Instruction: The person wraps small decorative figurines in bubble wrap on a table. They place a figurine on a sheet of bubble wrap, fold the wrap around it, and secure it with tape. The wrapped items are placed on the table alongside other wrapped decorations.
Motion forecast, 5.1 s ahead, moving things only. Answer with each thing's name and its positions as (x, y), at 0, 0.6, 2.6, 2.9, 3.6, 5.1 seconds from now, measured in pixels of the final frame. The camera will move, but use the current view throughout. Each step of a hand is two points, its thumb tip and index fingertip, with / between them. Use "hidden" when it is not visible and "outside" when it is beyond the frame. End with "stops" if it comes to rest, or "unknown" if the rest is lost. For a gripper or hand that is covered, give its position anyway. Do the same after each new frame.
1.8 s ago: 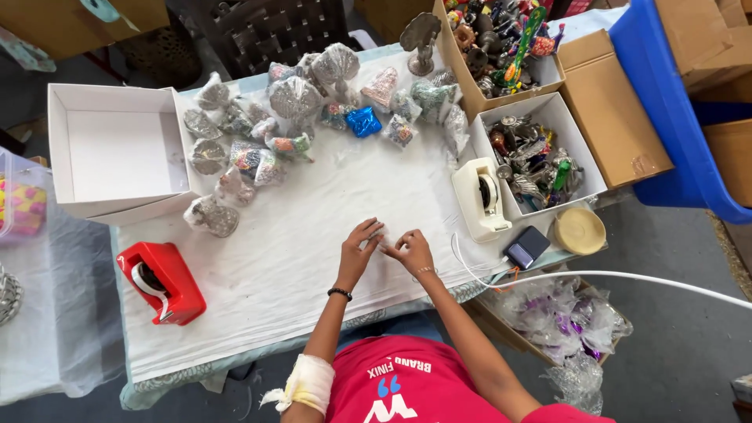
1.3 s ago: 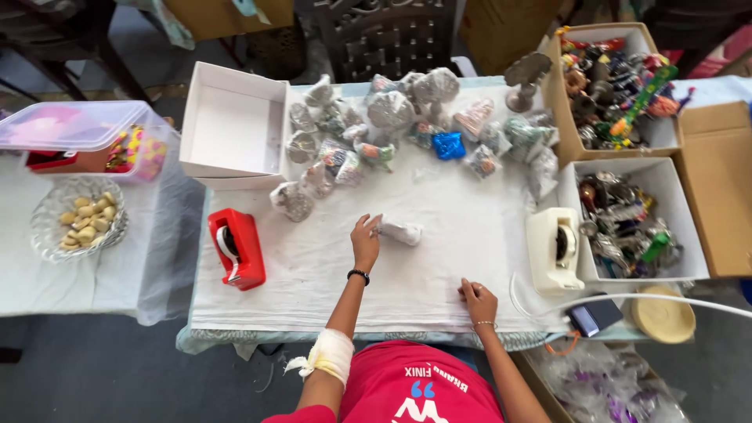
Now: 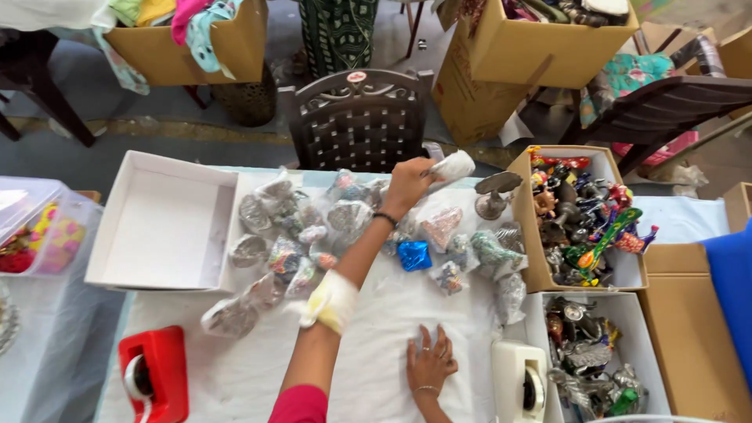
small bubble-wrapped figurine: (451, 168) (449, 187) (445, 180) stops
silver peacock figurine: hidden hidden hidden hidden (451, 365) (376, 348)
right hand: (413, 344)/(425, 328) (410, 344)/(422, 328) outside (547, 376)/(566, 366) (502, 393)/(492, 383) outside

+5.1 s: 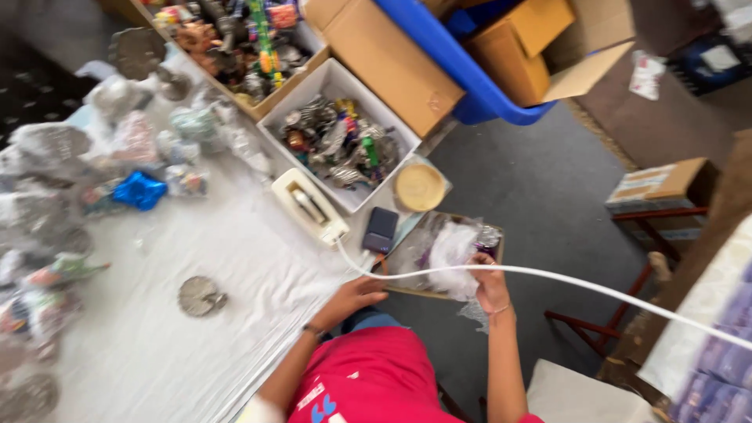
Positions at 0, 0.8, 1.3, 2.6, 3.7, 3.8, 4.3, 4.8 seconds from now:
silver peacock figurine: (201, 296) (201, 296) (201, 296) (201, 296) (223, 280) (227, 281) (212, 264) (139, 345)
clear bubble wrap sheet: (454, 256) (247, 334) (139, 326) (153, 328) (150, 350) (154, 347) (148, 340) (168, 330)
left hand: (380, 296)/(385, 283) (189, 346)/(179, 351) (136, 407)/(125, 394) (91, 391)/(70, 389) (202, 345)/(181, 337) (203, 345)/(183, 337) (155, 378)/(138, 371) (127, 315)/(121, 306)
right hand: (475, 264)/(476, 255) (312, 331)/(299, 342) (205, 287)/(189, 309) (180, 268)/(186, 268) (238, 270)/(244, 271) (244, 270)/(249, 271) (242, 248)/(236, 249) (185, 301)/(177, 304)

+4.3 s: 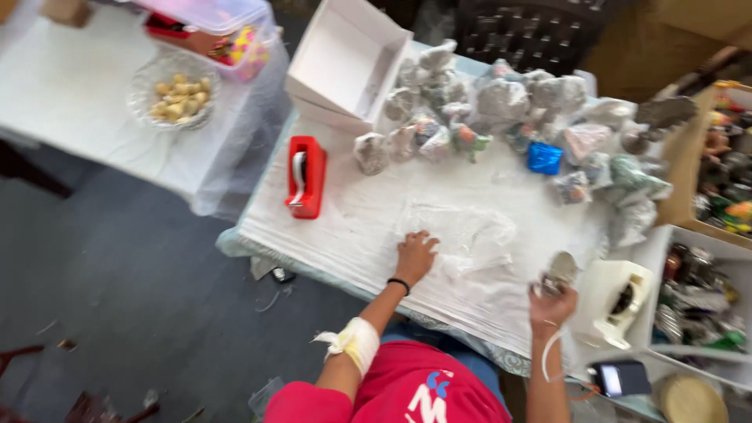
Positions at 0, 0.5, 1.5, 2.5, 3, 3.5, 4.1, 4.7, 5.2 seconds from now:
silver peacock figurine: (560, 271) (489, 250) (476, 261) (478, 246) stops
clear bubble wrap sheet: (458, 237) (462, 244) (461, 237) (453, 234) (454, 231) (463, 229) (478, 220) stops
left hand: (435, 255)/(438, 242) (471, 214)/(477, 207) (515, 229)/(521, 205) (491, 229)/(500, 218) (499, 223)/(500, 206) (413, 197)/(385, 188) (423, 173)/(413, 164) (434, 224)/(429, 204) (427, 231)/(426, 210)
right hand: (563, 281)/(558, 276) (506, 255)/(500, 249) (484, 268)/(483, 267) (509, 236)/(525, 232) (549, 250)/(554, 250) (516, 187)/(533, 177) (540, 192)/(552, 192) (479, 193)/(484, 178) (465, 180)/(468, 179)

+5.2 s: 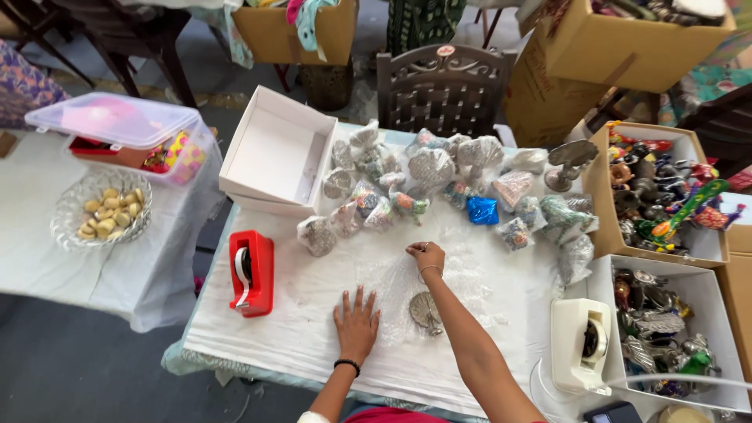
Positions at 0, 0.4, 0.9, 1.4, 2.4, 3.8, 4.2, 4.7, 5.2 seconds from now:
clear bubble wrap sheet: (429, 290) (448, 304) (440, 300) (429, 298) (406, 304) (402, 306) (421, 294) (436, 287) (437, 291)
left hand: (378, 310)/(373, 288) (410, 275)/(394, 252) (421, 274)/(410, 280) (409, 268)/(400, 267) (417, 312)/(412, 296) unknown
right hand: (407, 248)/(410, 247) (406, 262)/(410, 260) (426, 252)/(429, 253) (477, 300)/(474, 293) (431, 311)/(428, 306) (456, 286)/(467, 289) (471, 274)/(477, 277) (489, 309)/(508, 301) (439, 306)/(445, 305)

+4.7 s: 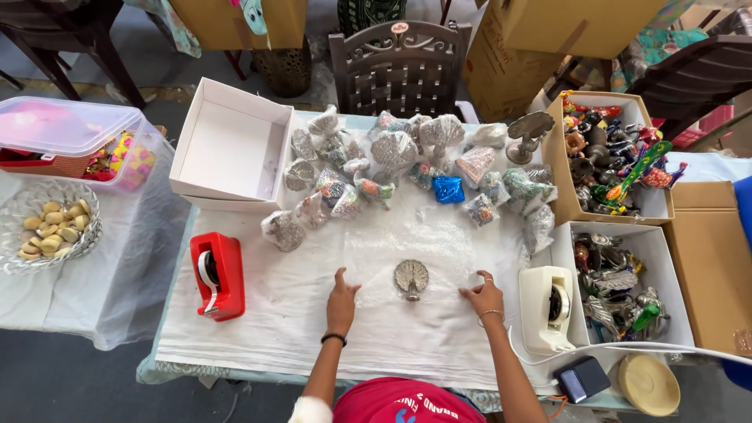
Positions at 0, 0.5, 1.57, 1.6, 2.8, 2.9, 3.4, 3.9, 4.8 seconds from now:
silver peacock figurine: (411, 278) (406, 292) (408, 275) (409, 274) (408, 270) (409, 270) (413, 269) (405, 263) (411, 272)
clear bubble wrap sheet: (409, 266) (409, 270) (407, 274) (407, 274) (399, 276) (400, 277) (431, 273) (427, 271) (418, 281)
left hand: (355, 283)/(341, 270) (398, 300)/(387, 274) (393, 305)/(386, 282) (394, 305)/(386, 282) (352, 276)/(336, 277) (352, 276)/(340, 279) (406, 258)/(405, 251) (438, 267)/(436, 259) (401, 263)/(375, 250)
right hand: (463, 282)/(480, 272) (413, 284)/(420, 283) (403, 281)/(415, 253) (401, 283)/(415, 254) (415, 255)/(420, 248) (416, 254)/(421, 248) (418, 254)/(419, 250) (428, 255)/(420, 257) (426, 263)/(415, 257)

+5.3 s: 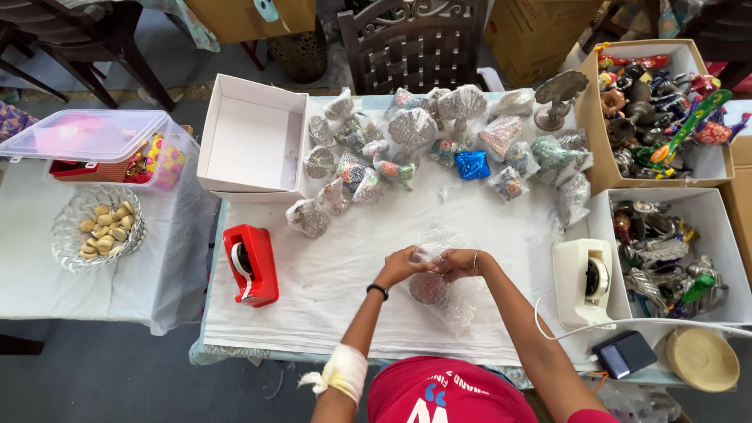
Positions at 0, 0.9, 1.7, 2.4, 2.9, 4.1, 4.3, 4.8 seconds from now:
silver peacock figurine: (428, 284) (426, 293) (425, 296) (425, 296) (428, 294) (428, 296) (428, 296) (444, 285)
clear bubble wrap sheet: (442, 280) (441, 277) (446, 272) (444, 286) (438, 292) (435, 301) (435, 299) (439, 286)
left hand: (433, 269)/(419, 250) (416, 263)/(412, 256) (410, 289)/(402, 284) (429, 262)/(437, 221) (429, 282)/(433, 270) (422, 305)/(423, 281) (423, 307)/(426, 278) (429, 304)/(432, 289)
right hand: (435, 271)/(430, 272) (455, 272)/(455, 260) (434, 298)/(440, 288) (448, 267)/(457, 239) (441, 283)/(447, 273) (441, 327)/(433, 315) (448, 318)/(435, 312) (510, 346)/(494, 330)

